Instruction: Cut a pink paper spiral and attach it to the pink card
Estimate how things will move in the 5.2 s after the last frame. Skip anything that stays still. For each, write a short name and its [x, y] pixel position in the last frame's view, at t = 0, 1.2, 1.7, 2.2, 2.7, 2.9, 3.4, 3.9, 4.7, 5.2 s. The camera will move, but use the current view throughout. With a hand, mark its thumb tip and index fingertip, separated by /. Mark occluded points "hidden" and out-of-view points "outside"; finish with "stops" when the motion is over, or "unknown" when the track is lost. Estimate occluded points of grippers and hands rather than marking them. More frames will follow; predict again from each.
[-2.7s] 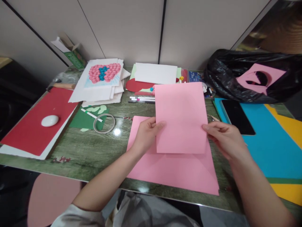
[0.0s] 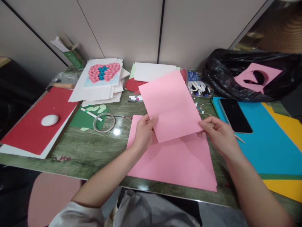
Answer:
small pink paper sheet: [170, 107] [174, 111] [183, 124] [186, 128] [182, 125] [181, 125] [186, 147] [188, 180] [181, 146] [178, 151]
left hand: [158, 116]/[159, 113] [163, 118]/[162, 113] [170, 125]/[170, 123] [172, 128]/[172, 125] [170, 126]/[170, 123] [170, 126]/[171, 123] [160, 115]/[161, 108] [181, 137]/[177, 134] [179, 133]/[167, 137] [175, 128]/[171, 129]
right hand: [199, 123]/[201, 127] [207, 121]/[204, 129] [207, 121]/[205, 127] [205, 122]/[205, 130] [202, 127]/[197, 133] [201, 126]/[196, 132] [208, 141]/[220, 149] [208, 164]/[217, 163] [199, 134]/[198, 120] [188, 137]/[189, 129]

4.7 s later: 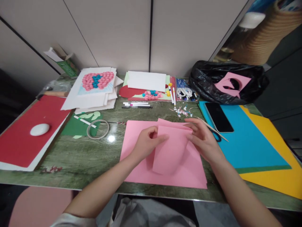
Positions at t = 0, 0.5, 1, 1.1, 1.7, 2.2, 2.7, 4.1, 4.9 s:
small pink paper sheet: [171, 148] [169, 152] [164, 163] [164, 165] [165, 173] [166, 148] [168, 154] [165, 175] [166, 179]
left hand: [168, 136]/[159, 140] [165, 131]/[162, 132] [165, 130]/[163, 138] [166, 133]/[166, 140] [172, 139]/[169, 147] [159, 129]/[154, 136] [160, 131]/[155, 140] [170, 138]/[170, 144] [174, 141]/[175, 149]
right hand: [186, 136]/[185, 123] [177, 139]/[178, 132] [188, 146]/[185, 136] [189, 147]/[186, 138] [195, 154]/[196, 154] [178, 137]/[185, 137] [184, 134]/[184, 134] [197, 148]/[195, 145] [202, 150]/[198, 152]

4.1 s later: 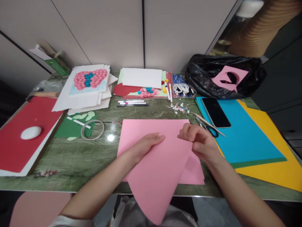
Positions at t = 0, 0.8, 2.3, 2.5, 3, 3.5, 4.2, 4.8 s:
small pink paper sheet: [160, 175] [161, 178] [166, 153] [166, 152] [166, 153] [166, 154] [168, 157] [168, 158]
left hand: [166, 136]/[166, 143] [170, 139]/[171, 147] [154, 132]/[148, 140] [154, 133]/[150, 140] [154, 133]/[148, 142] [155, 134]/[148, 143] [157, 132]/[149, 140] [157, 132]/[150, 140]
right hand: [192, 146]/[191, 142] [197, 148]/[194, 150] [186, 132]/[186, 132] [186, 132]/[188, 134] [188, 134]/[189, 135] [189, 135]/[189, 136] [186, 129]/[186, 131] [186, 130]/[185, 133]

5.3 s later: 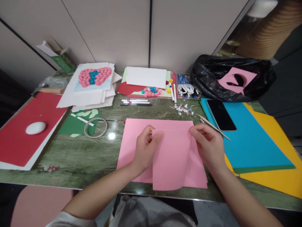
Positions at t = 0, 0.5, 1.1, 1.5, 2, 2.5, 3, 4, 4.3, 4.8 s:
small pink paper sheet: [171, 158] [171, 161] [171, 162] [172, 164] [172, 167] [168, 173] [167, 173] [168, 171] [169, 170] [166, 158]
left hand: [160, 133]/[154, 140] [160, 132]/[154, 140] [164, 135]/[156, 142] [165, 135]/[156, 142] [166, 134]/[158, 140] [170, 139]/[161, 143] [170, 141]/[168, 144] [169, 139]/[170, 141] [169, 138]/[172, 139] [158, 129]/[161, 131]
right hand: [190, 130]/[190, 134] [189, 130]/[190, 134] [185, 134]/[186, 137] [183, 133]/[183, 136] [179, 134]/[181, 140] [174, 139]/[178, 145] [173, 143]/[177, 148] [174, 144]/[176, 148] [175, 142]/[176, 146] [179, 135]/[179, 138]

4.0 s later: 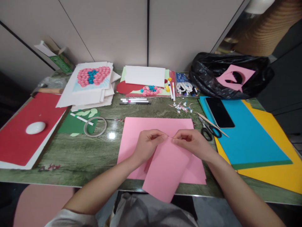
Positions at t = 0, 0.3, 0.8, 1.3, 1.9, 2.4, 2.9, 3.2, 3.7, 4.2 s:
small pink paper sheet: [167, 168] [168, 166] [165, 155] [164, 149] [164, 148] [163, 148] [162, 142] [160, 139] [159, 137] [166, 129]
left hand: [167, 136]/[168, 139] [168, 135]/[171, 137] [157, 127]/[160, 129] [153, 124]/[156, 124] [153, 122]/[155, 121] [150, 121]/[153, 120] [147, 118]/[150, 120] [146, 117]/[148, 120] [146, 117]/[148, 120] [155, 120]/[146, 105]
right hand: [173, 141]/[175, 145] [173, 140]/[175, 144] [177, 133]/[178, 136] [177, 130]/[189, 138] [178, 130]/[185, 134] [173, 131]/[183, 138] [171, 132]/[173, 136] [170, 133]/[172, 135] [169, 135]/[170, 136] [177, 129]/[179, 131]

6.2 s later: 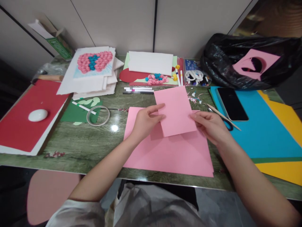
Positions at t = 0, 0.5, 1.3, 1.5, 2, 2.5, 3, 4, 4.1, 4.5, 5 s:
small pink paper sheet: [175, 112] [175, 110] [174, 109] [174, 109] [173, 108] [172, 108] [172, 106] [179, 110] [180, 112] [181, 115] [185, 120]
left hand: [165, 116]/[165, 105] [165, 115]/[164, 104] [165, 114]/[164, 107] [164, 114]/[163, 106] [163, 113]/[162, 105] [164, 114]/[162, 105] [166, 117]/[163, 102] [169, 122]/[172, 105] [170, 123]/[174, 107] [171, 126]/[176, 108] [172, 130]/[180, 111]
right hand: [190, 116]/[191, 120] [191, 116]/[194, 121] [191, 115]/[191, 118] [191, 116]/[191, 118] [191, 115]/[188, 116] [191, 116]/[190, 119] [191, 115]/[188, 117] [193, 115]/[191, 118] [194, 114]/[192, 117] [196, 112]/[195, 116] [201, 110]/[202, 112]

